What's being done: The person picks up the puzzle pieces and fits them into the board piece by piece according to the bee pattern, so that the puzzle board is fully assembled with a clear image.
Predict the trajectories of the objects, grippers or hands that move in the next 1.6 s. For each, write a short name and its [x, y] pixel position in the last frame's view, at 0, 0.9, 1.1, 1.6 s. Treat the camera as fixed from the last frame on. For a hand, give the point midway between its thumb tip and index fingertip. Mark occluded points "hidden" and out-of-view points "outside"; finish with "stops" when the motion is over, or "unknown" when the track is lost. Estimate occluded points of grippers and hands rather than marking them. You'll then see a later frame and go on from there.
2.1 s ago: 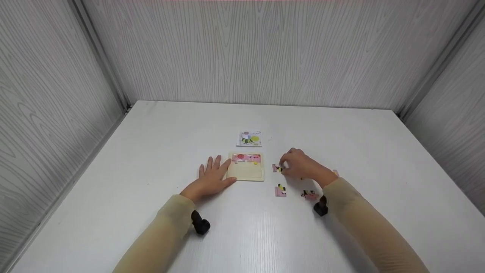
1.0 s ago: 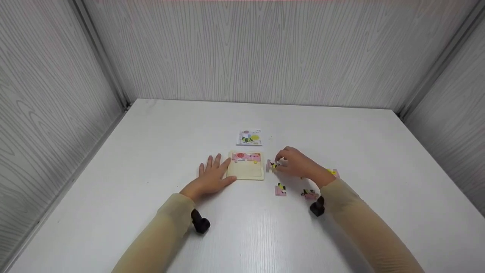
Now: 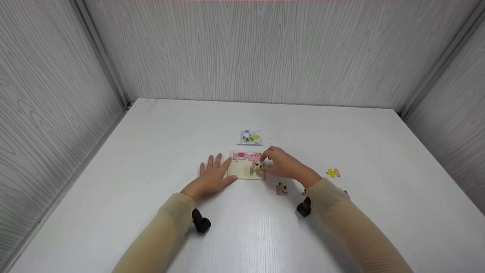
pink puzzle piece with white wing and bee tail: [257, 165] [242, 166] [240, 165] [238, 164]
right hand: [257, 163] [242, 164] [240, 164] [239, 161]

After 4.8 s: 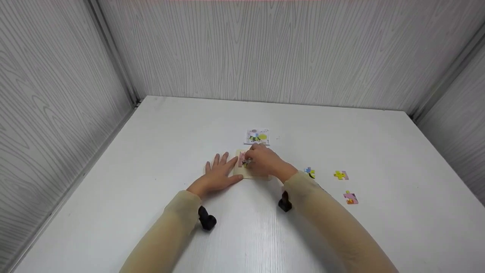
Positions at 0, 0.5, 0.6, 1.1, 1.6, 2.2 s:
right hand: [244, 160] [243, 160] [243, 160] [242, 160] [243, 161] [260, 160]

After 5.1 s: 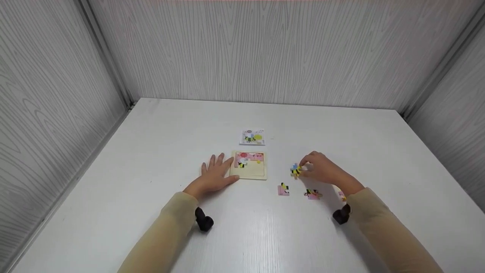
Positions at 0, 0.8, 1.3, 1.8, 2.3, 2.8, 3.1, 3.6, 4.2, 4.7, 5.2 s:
puzzle piece with blue wing and yellow-black stripes: [296, 170] [282, 168] [269, 166] [260, 167] [252, 165] stops
right hand: [297, 168] [282, 165] [270, 164] [261, 164] [252, 164] [250, 161] [249, 160] [247, 161] stops

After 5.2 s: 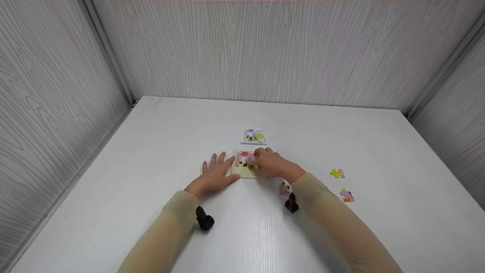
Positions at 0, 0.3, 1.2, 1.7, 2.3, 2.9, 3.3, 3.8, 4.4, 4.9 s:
puzzle piece with yellow bee head: [337, 174] [337, 174] [337, 174] hidden hidden [338, 173] [338, 173] [334, 170] [319, 167] [307, 165]
right hand: [246, 163] [246, 161] [270, 159] [294, 161] [328, 163] [336, 170] [338, 171] [334, 168] [319, 165] [306, 163]

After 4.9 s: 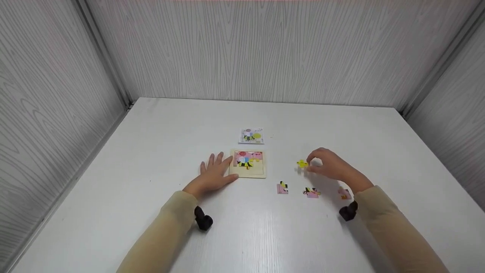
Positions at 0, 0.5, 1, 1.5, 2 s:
puzzle piece with yellow bee head: [304, 164] [290, 161] [276, 161] [267, 161] [262, 162]
right hand: [303, 163] [290, 160] [276, 160] [267, 161] [262, 161]

